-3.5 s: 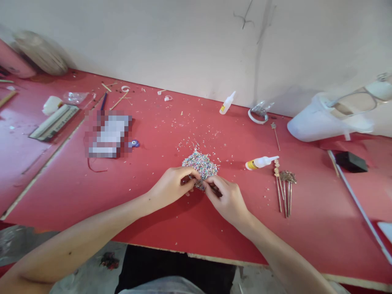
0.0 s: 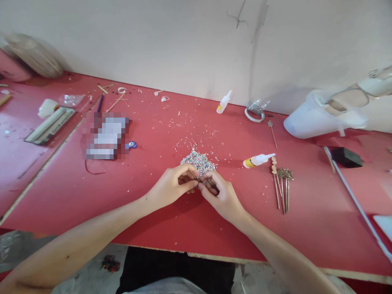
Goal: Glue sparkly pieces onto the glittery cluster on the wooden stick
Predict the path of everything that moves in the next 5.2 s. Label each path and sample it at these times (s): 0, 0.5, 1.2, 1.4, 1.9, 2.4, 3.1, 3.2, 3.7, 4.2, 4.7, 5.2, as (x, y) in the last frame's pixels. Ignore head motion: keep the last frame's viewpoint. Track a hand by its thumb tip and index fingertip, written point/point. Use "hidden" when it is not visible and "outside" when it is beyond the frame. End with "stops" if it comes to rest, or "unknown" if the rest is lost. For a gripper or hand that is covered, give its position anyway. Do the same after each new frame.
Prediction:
thin stick with glittery ornament head: (198, 182) (198, 183) (198, 183) (198, 183) (198, 183) (198, 182) (199, 183) (199, 183) (197, 187) (192, 194) (194, 196) (198, 202)

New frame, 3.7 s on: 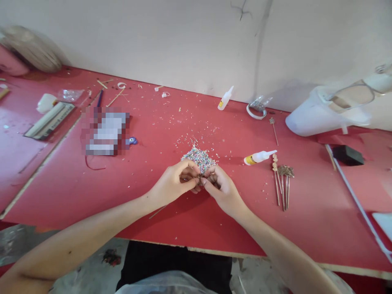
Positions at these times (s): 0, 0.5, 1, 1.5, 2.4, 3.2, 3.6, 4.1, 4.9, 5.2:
thin stick with glittery ornament head: (198, 183) (193, 190) (194, 192) (198, 198) stops
left hand: (201, 180)/(198, 175) (203, 179)/(198, 175) (202, 178)/(204, 173) (201, 184)/(198, 180) (201, 186)/(200, 184) (200, 180)/(195, 175) stops

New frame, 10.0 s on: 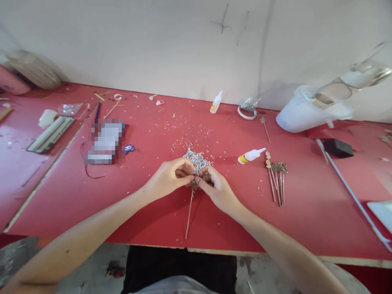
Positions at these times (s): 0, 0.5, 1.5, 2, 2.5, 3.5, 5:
left hand: (194, 178)/(192, 173) (194, 178)/(192, 171) (195, 172)/(190, 167) (195, 172)/(191, 164) (194, 172)/(190, 165) (195, 173)/(191, 166) (194, 176)/(191, 167)
right hand: (197, 178)/(201, 180) (197, 177)/(202, 179) (198, 173)/(203, 175) (198, 172)/(203, 175) (200, 169)/(201, 173) (198, 174)/(202, 176) (198, 175)/(203, 177)

